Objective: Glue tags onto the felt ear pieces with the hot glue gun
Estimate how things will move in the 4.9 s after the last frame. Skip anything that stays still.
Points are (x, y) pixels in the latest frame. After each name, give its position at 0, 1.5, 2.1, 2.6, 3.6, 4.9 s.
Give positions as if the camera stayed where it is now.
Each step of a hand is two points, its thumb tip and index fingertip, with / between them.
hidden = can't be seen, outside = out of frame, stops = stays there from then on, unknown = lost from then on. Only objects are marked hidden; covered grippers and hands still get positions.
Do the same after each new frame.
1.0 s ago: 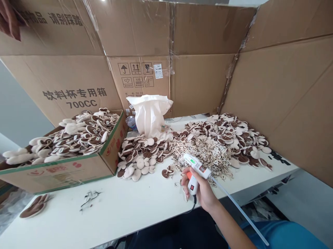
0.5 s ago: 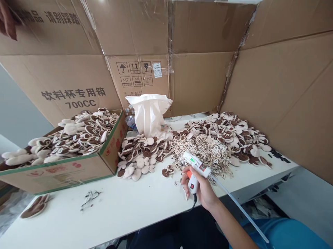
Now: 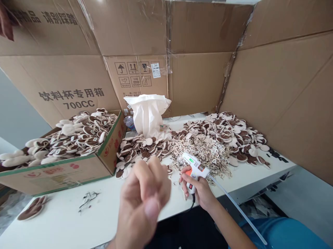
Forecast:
left hand: (157, 204)/(156, 204) (167, 165)/(163, 162) (169, 166)/(167, 163) stops
right hand: (184, 174)/(184, 173) (194, 166)/(188, 173) (195, 167)/(189, 172) (190, 171)/(188, 172) (185, 183)/(187, 171) (185, 183)/(186, 174)

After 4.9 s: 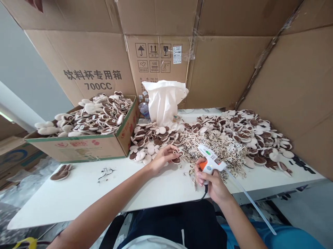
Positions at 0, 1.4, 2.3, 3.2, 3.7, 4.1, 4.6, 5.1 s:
white hot glue gun: (211, 160) (202, 164) (199, 166) (199, 166) (199, 165) (199, 165) (199, 165) (207, 164)
brown and cream felt ear piece: (176, 157) (174, 148) stops
left hand: (181, 154)/(179, 152) (176, 147)/(173, 146) stops
right hand: (198, 173)/(199, 165) (193, 165)/(192, 174) (190, 168)/(191, 178) (190, 168)/(192, 179) (190, 168)/(193, 179) (190, 168)/(192, 178) (190, 168)/(191, 179) (198, 165)/(191, 169)

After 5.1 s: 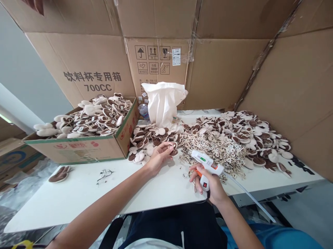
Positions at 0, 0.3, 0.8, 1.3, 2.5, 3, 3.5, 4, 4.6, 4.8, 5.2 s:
brown and cream felt ear piece: (173, 149) (181, 160) (185, 167) (183, 163) (181, 158) (184, 165) (186, 167) (182, 162) (179, 156) (181, 161) (184, 165)
left hand: (174, 147)/(174, 146) (183, 160)/(182, 156) (188, 167)/(186, 162) (186, 163)/(183, 159) (182, 156)/(181, 154) (188, 165)/(185, 160) (189, 168)/(187, 162) (186, 162)/(184, 158) (180, 154)/(180, 153) (184, 159)/(183, 157) (187, 167)/(187, 162)
right hand: (198, 166)/(191, 171) (197, 165)/(192, 164) (193, 166)/(193, 166) (194, 166)/(196, 169) (195, 165)/(195, 167) (192, 167)/(192, 169) (191, 168)/(192, 169) (193, 166)/(194, 170) stops

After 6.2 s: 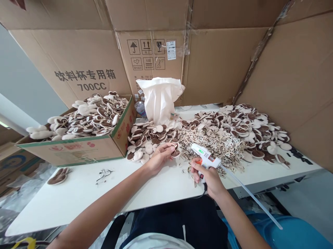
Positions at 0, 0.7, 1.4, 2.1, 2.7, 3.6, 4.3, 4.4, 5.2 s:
brown and cream felt ear piece: (175, 150) (177, 154) (181, 157) (179, 155) (180, 153) (182, 162) (179, 156) (179, 157) (184, 166)
left hand: (175, 148)/(175, 148) (179, 153)/(179, 150) (184, 158)/(183, 155) (181, 153)/(180, 151) (180, 155)/(175, 153) (186, 166)/(176, 161) (180, 155)/(179, 152) (181, 157)/(181, 151) (186, 164)/(184, 159)

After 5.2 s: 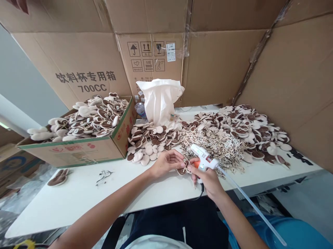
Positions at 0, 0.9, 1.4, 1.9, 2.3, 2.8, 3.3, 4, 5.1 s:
white hot glue gun: (204, 160) (211, 159) (211, 158) (211, 159) (212, 159) (212, 160) (213, 159) (211, 159) (210, 158)
brown and cream felt ear piece: (184, 167) (189, 163) (189, 162) (190, 162) (190, 162) (190, 163) (190, 163) (189, 163) (189, 161)
left hand: (186, 165)/(184, 160) (183, 176)/(186, 173) (185, 176)/(185, 176) (181, 160)/(182, 160) (175, 159)/(179, 154) (178, 160)/(182, 157) (176, 155)/(176, 157) (179, 155)/(176, 154) (184, 164)/(183, 162)
right hand: (188, 166)/(191, 162) (195, 160)/(196, 159) (195, 159)/(196, 158) (197, 159)/(197, 158) (197, 159)/(197, 159) (197, 159)/(197, 160) (197, 159)/(197, 160) (196, 159)/(196, 159) (194, 161)/(195, 158)

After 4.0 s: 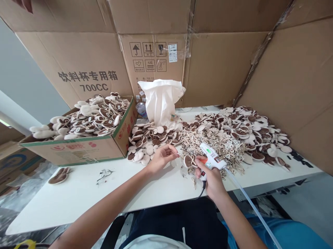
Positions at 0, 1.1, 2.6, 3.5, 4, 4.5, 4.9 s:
left hand: (180, 154)/(177, 154) (185, 164)/(184, 161) (186, 165)/(185, 164) (186, 164)/(184, 159) (185, 165)/(185, 162) (186, 165)/(184, 167) (186, 164)/(184, 166)

